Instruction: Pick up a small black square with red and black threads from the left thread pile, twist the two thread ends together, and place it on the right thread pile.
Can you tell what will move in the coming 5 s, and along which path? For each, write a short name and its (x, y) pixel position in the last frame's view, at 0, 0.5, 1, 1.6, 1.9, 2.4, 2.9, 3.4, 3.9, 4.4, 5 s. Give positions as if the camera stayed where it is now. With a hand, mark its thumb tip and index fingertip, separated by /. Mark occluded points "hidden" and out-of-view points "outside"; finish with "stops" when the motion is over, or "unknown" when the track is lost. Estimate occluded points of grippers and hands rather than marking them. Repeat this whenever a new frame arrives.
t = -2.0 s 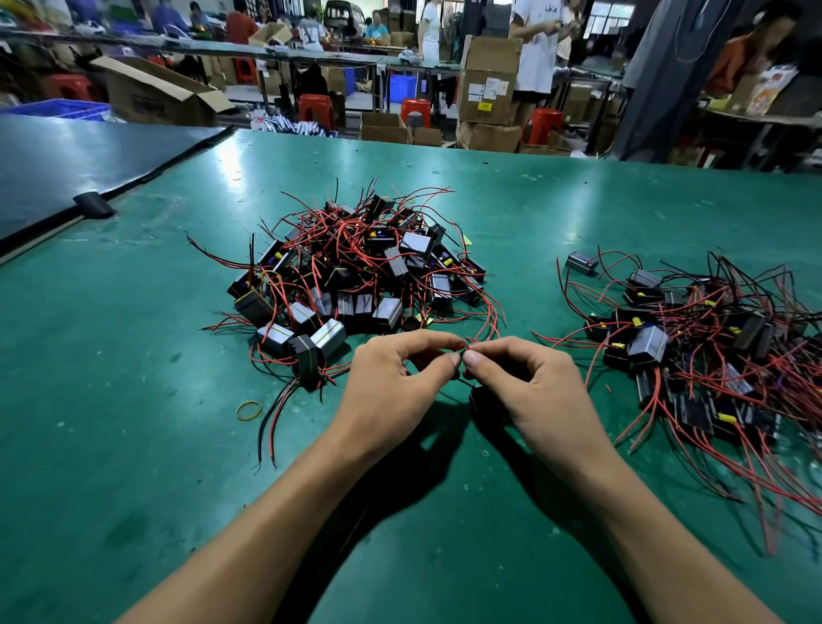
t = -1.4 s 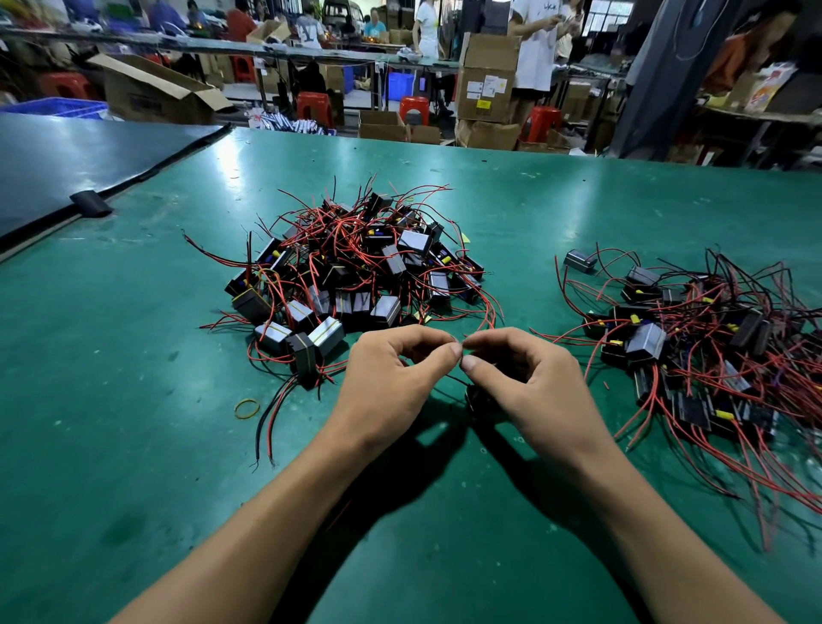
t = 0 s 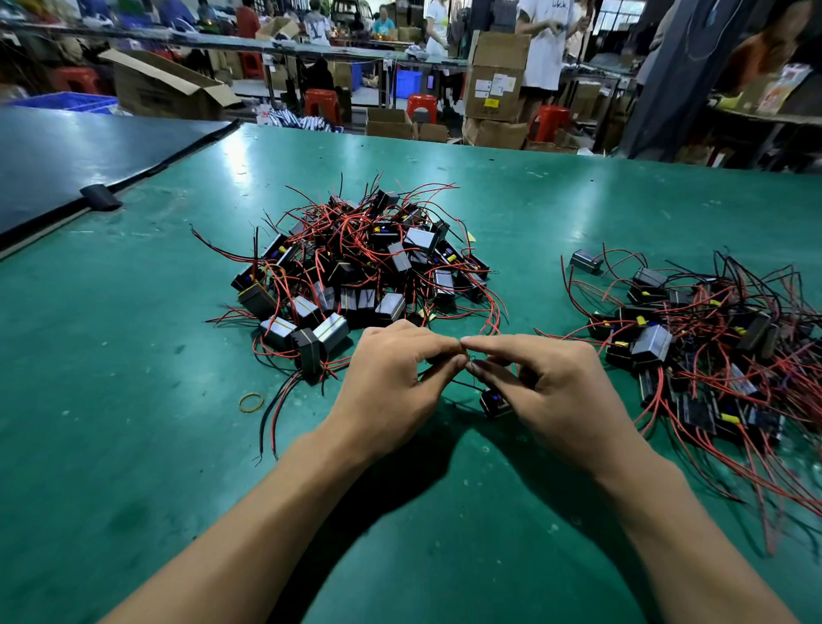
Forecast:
left hand: (462, 357)/(465, 354) (467, 355)/(469, 353) (464, 352)/(467, 350) (462, 351)/(467, 346) (457, 352)/(460, 348) (458, 350)/(458, 346) (454, 347)/(456, 346) (462, 355)/(462, 361) (460, 356)/(464, 351) (460, 357)/(463, 358) (435, 354)/(446, 336)
right hand: (472, 361)/(466, 330) (474, 342)/(482, 370) (475, 342)/(473, 365) (478, 340)/(474, 340) (483, 335)/(467, 346) (479, 343)/(474, 351) (461, 350)/(464, 348) (468, 356)/(471, 373) (469, 367)/(466, 359) (468, 355)/(481, 367) (495, 355)/(479, 345)

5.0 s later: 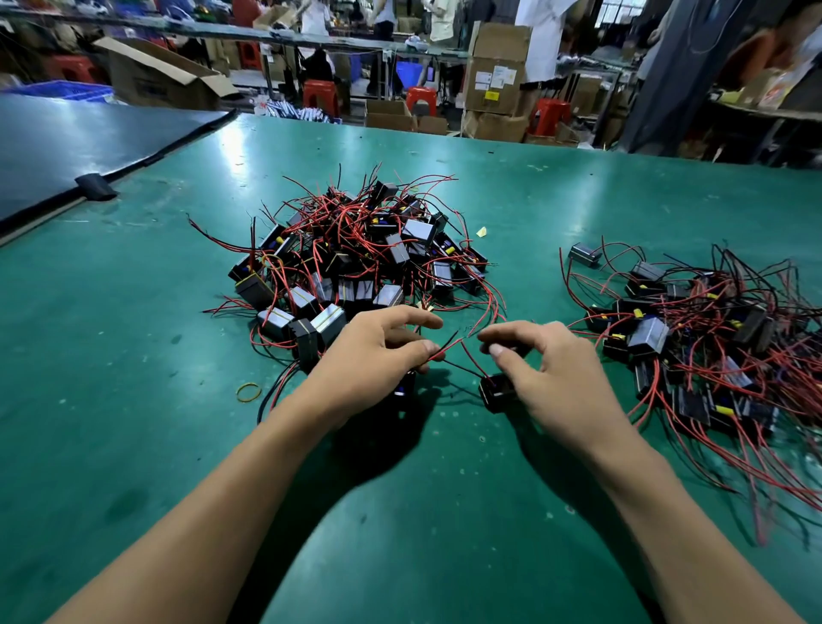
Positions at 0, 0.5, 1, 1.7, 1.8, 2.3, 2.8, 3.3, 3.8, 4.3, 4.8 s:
small black module with red and black wires: (498, 391) (487, 394) (488, 404) (486, 404) (485, 405) (484, 406) (483, 417) (484, 422) (488, 422) stops
small black module with red and black wires: (402, 386) (405, 398) (401, 400) (401, 405) (402, 406) (402, 410) (400, 412) (398, 415) stops
left hand: (433, 343)/(444, 326) (443, 345)/(456, 329) (444, 337)/(451, 323) (452, 349)/(457, 350) (453, 350)/(459, 352) (456, 344)/(462, 351) (461, 349)/(459, 372) (461, 356)/(461, 372) (460, 359)/(463, 371) stops
right hand: (492, 345)/(477, 335) (466, 358)/(453, 342) (463, 354)/(458, 362) (458, 357)/(466, 344) (457, 357)/(469, 337) (462, 355)/(458, 345) (471, 365)/(454, 341) (469, 353)/(462, 354) (469, 352)/(473, 364) (472, 349)/(477, 373) (479, 346)/(477, 351)

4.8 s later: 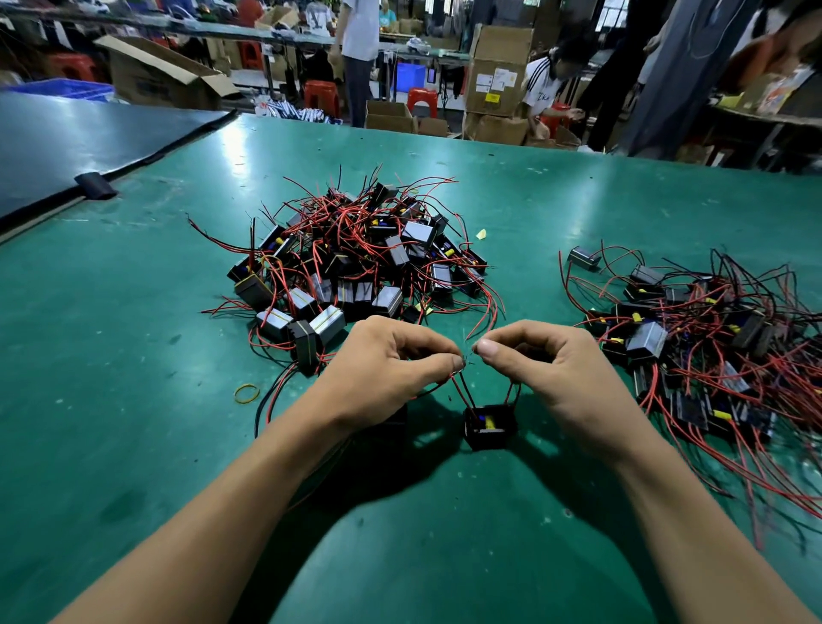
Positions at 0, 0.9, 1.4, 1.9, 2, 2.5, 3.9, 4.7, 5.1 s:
left hand: (458, 360)/(463, 368) (452, 347)/(459, 351) (450, 348)/(457, 355) (451, 357)/(458, 368) (456, 357)/(462, 366) (451, 350)/(456, 358) (454, 358)/(462, 366) (454, 355)/(458, 363) (451, 352)/(459, 360)
right hand: (478, 349)/(476, 354) (471, 357)/(473, 348) (463, 363)/(464, 358) (464, 354)/(463, 349) (467, 349)/(469, 362) (475, 348)/(468, 363) (469, 344)/(471, 342) (469, 343)/(476, 334) (463, 365)/(457, 345)

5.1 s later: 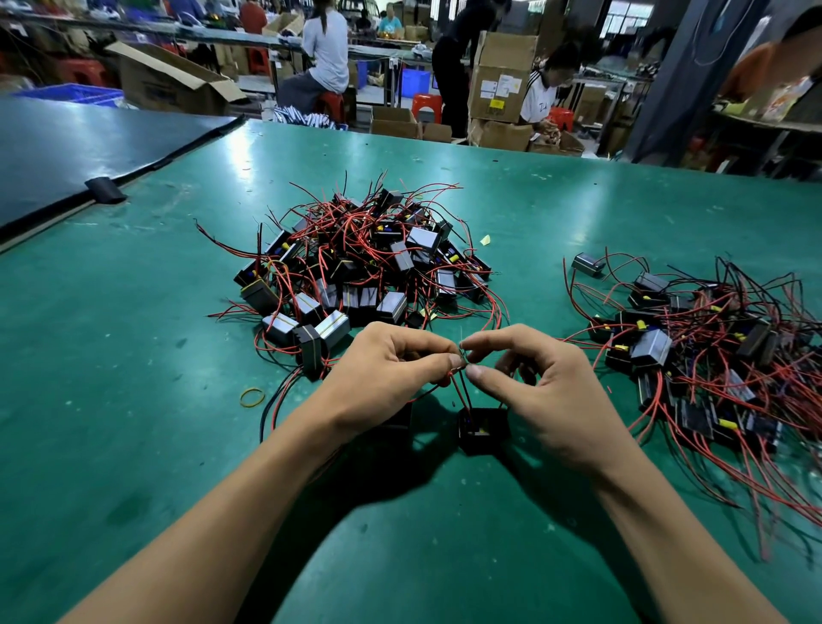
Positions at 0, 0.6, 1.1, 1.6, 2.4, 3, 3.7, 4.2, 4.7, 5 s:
small black module with red and black wires: (483, 430) (488, 427) (548, 395) (599, 405) (654, 414) stops
small black module with red and black wires: (398, 418) (404, 416) (480, 356) (518, 354) (586, 351) stops
small black module with red and black wires: (447, 286) (447, 286) (447, 286) (447, 286) (447, 286) (442, 284) (451, 287) (420, 347) (422, 384) (420, 385)
left hand: (455, 358)/(463, 366) (462, 356)/(469, 364) (449, 358)/(462, 355) (427, 346)/(431, 324) (424, 348)/(432, 344) (414, 341)/(409, 342) (412, 319)/(422, 330) (426, 336)/(423, 330) (440, 359)/(436, 362) (439, 360)/(435, 363)
right hand: (468, 372)/(462, 352) (475, 346)/(475, 365) (567, 308)/(601, 285) (492, 363)/(488, 338) (465, 354)/(462, 339) (427, 284)/(450, 296) (458, 285)/(441, 298) (453, 313)/(454, 318) (467, 290)/(485, 285) (467, 292)/(487, 280)

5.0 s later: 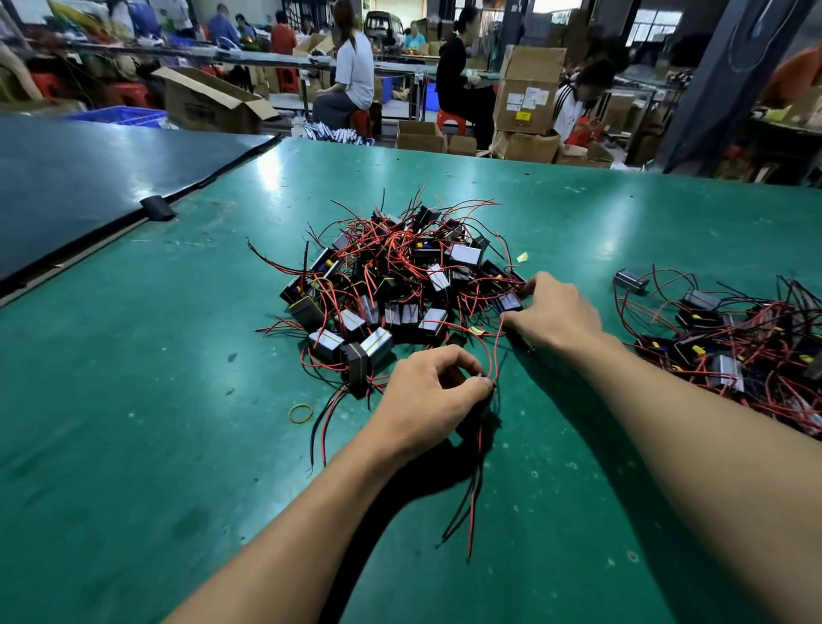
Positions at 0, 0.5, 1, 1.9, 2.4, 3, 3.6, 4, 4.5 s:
small black module with red and black wires: (475, 409) (471, 409) (477, 407) (460, 388) (465, 397) (470, 441) (494, 427) (495, 424) (493, 418)
small black module with red and black wires: (511, 304) (513, 303) (538, 254) (527, 397) (550, 425) (581, 434) (593, 405) hidden hidden
left hand: (487, 381)/(483, 384) (481, 382)/(478, 380) (480, 383)/(482, 384) (472, 384)/(486, 384) (485, 397)/(483, 400) (479, 390)/(472, 389) (480, 398)/(478, 385) (516, 425)/(499, 420) (514, 419)/(517, 402)
right hand: (509, 310)/(529, 298) (505, 307)/(532, 314) (526, 240)/(538, 264) (540, 395)/(544, 439) (549, 400)/(562, 418) (544, 412)/(563, 403) (549, 407)/(557, 384) (561, 388)/(560, 378) (547, 389)/(542, 374)

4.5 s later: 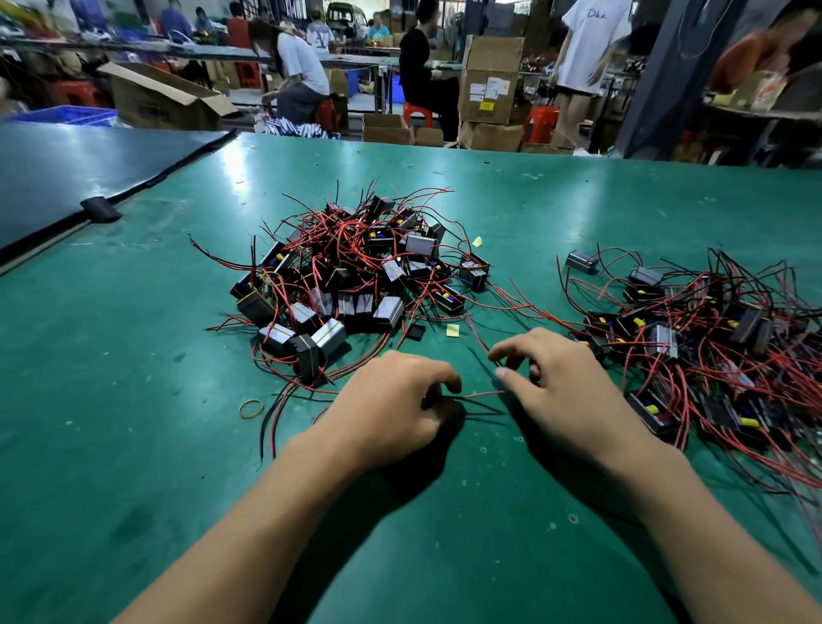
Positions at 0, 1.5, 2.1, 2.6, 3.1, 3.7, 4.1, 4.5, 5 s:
small black module with red and black wires: (433, 399) hidden hidden hidden hidden hidden hidden (339, 406) (341, 406)
small black module with red and black wires: hidden (524, 408) (513, 415) (513, 419) (512, 413) (513, 411) (517, 413) (508, 419) hidden
left hand: (460, 399)/(464, 383) (453, 360)/(447, 357) (441, 340)/(436, 351) (432, 344)/(430, 348) (466, 362)/(470, 343) (445, 347)/(441, 347) (448, 347)/(454, 344) (463, 351)/(467, 348) (466, 349)/(471, 345)
right hand: (494, 368)/(490, 355) (483, 343)/(484, 349) (470, 346)/(474, 359) (466, 352)/(469, 365) (468, 352)/(467, 358) (469, 349)/(471, 366) (475, 349)/(476, 359) stops

